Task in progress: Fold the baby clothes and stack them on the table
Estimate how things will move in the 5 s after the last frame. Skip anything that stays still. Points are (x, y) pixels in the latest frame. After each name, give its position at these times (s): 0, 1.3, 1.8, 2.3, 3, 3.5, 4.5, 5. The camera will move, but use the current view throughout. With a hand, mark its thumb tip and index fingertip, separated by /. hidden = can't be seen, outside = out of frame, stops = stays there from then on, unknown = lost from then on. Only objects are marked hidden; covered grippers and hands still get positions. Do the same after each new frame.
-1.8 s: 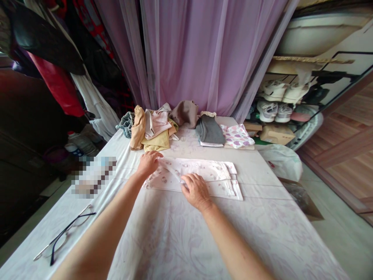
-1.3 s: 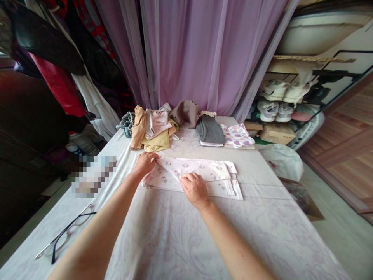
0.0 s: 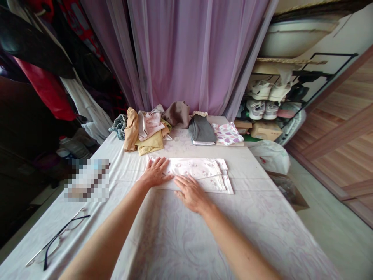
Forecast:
white and pink patterned baby top: (188, 173) (186, 172) hidden hidden (185, 172) (185, 172) (179, 170) (164, 171)
left hand: (172, 175)/(169, 161) (190, 180)/(187, 166) (184, 171)/(181, 162) (180, 170)/(175, 159) (179, 170)/(175, 159) (207, 180)/(205, 169) (181, 161)/(176, 163) (157, 162)/(151, 162)
right hand: (176, 187)/(173, 177) (216, 168)/(225, 168) unknown

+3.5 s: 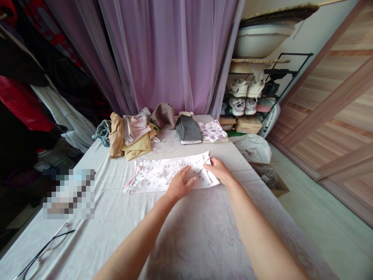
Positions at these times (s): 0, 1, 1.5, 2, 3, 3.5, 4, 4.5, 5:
white and pink patterned baby top: (174, 173) (167, 172) (152, 174) (151, 175) (153, 173) (152, 173) (170, 134) (170, 167) (172, 167)
left hand: (195, 178)/(192, 167) (168, 163)/(164, 165) (144, 166)/(139, 167) (138, 170)/(135, 169) (162, 181)/(157, 169) (149, 176)/(151, 168) (142, 170)/(143, 165) (157, 172)/(157, 165) (158, 169)/(155, 169)
right hand: (202, 166)/(202, 163) (195, 167)/(194, 167) (194, 170)/(193, 169) (180, 173)/(177, 173) (167, 166)/(168, 159) (156, 168)/(159, 164) (170, 151)/(162, 142) (174, 170)/(173, 165) (183, 171)/(188, 163)

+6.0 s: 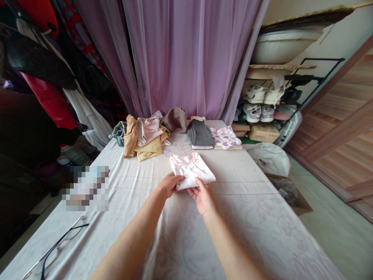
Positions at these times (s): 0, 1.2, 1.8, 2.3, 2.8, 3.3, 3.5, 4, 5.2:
white and pink patterned baby top: (191, 169) (228, 136) (229, 125) (226, 133) stops
left hand: (187, 175)/(184, 174) (170, 170)/(168, 171) stops
right hand: (196, 177)/(197, 177) (228, 145)/(230, 142) (231, 124)/(229, 122) (228, 136)/(228, 133) (227, 141)/(228, 136) (226, 147)/(226, 146) (224, 153)/(225, 152) (223, 164)/(223, 161) (223, 165)/(221, 163)

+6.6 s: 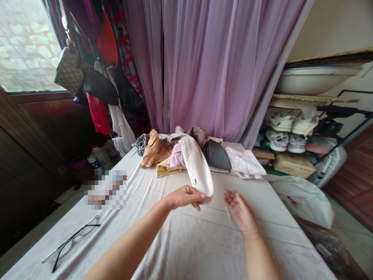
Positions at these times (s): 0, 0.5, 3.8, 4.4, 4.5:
cream baby pants: (196, 163) (200, 173) (228, 226) (212, 227) (213, 225)
lilac baby garment: (176, 156) (176, 156) (165, 149) (165, 155) (165, 155)
yellow baby garment: (167, 167) (167, 167) (182, 154) (181, 160) (181, 160)
left hand: (208, 198)/(211, 202) (204, 205)/(203, 210) (169, 160)/(172, 155) (197, 193)/(204, 184) (195, 189)/(200, 184)
right hand: (236, 194)/(232, 190) (207, 192)/(211, 183) (251, 188)/(241, 183) (213, 199)/(207, 194) (212, 194)/(206, 192)

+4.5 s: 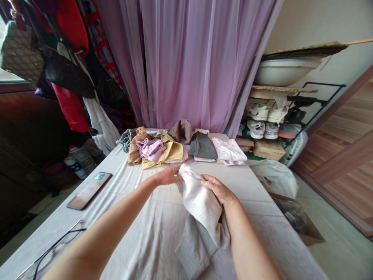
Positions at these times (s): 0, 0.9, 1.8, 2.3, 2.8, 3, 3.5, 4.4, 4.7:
cream baby pants: (202, 212) (189, 196) (188, 187) (185, 168) (185, 170) (183, 174) (188, 182) stops
left hand: (184, 180)/(189, 175) (140, 168)/(145, 167) (158, 179)/(159, 173) (150, 163)/(148, 152) (150, 174)/(146, 167) (141, 176)/(140, 171) (141, 180)/(136, 178) (125, 197)/(135, 181) (132, 185)/(136, 176)
right hand: (200, 183)/(195, 182) (215, 183)/(214, 182) (225, 183)/(224, 181) (228, 163)/(229, 159) (224, 190)/(225, 191) (228, 185)/(231, 188) (244, 170)/(241, 165) (237, 191)/(239, 185) (238, 178)/(238, 176)

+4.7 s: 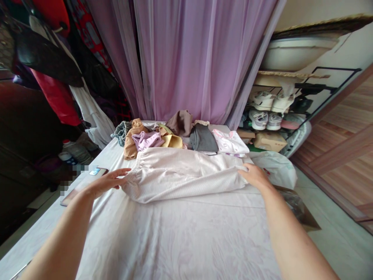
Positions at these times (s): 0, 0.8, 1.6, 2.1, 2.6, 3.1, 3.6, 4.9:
cream baby pants: (186, 175) (188, 165) (193, 176) (190, 180) (190, 178) (189, 177) (189, 178) (189, 181)
left hand: (129, 180)/(132, 170) (149, 156)/(151, 148) (137, 159)/(137, 162) (137, 163)/(140, 164) (147, 169)/(148, 165) (175, 198)/(178, 194) (171, 198)/(176, 192) (138, 175)/(134, 178)
right hand: (239, 170)/(239, 168) (234, 162)/(232, 160) (257, 163)/(251, 163) (248, 165)/(245, 164) (243, 168)/(247, 161) (196, 191)/(190, 189) (183, 196)/(178, 198) (184, 200)/(179, 201)

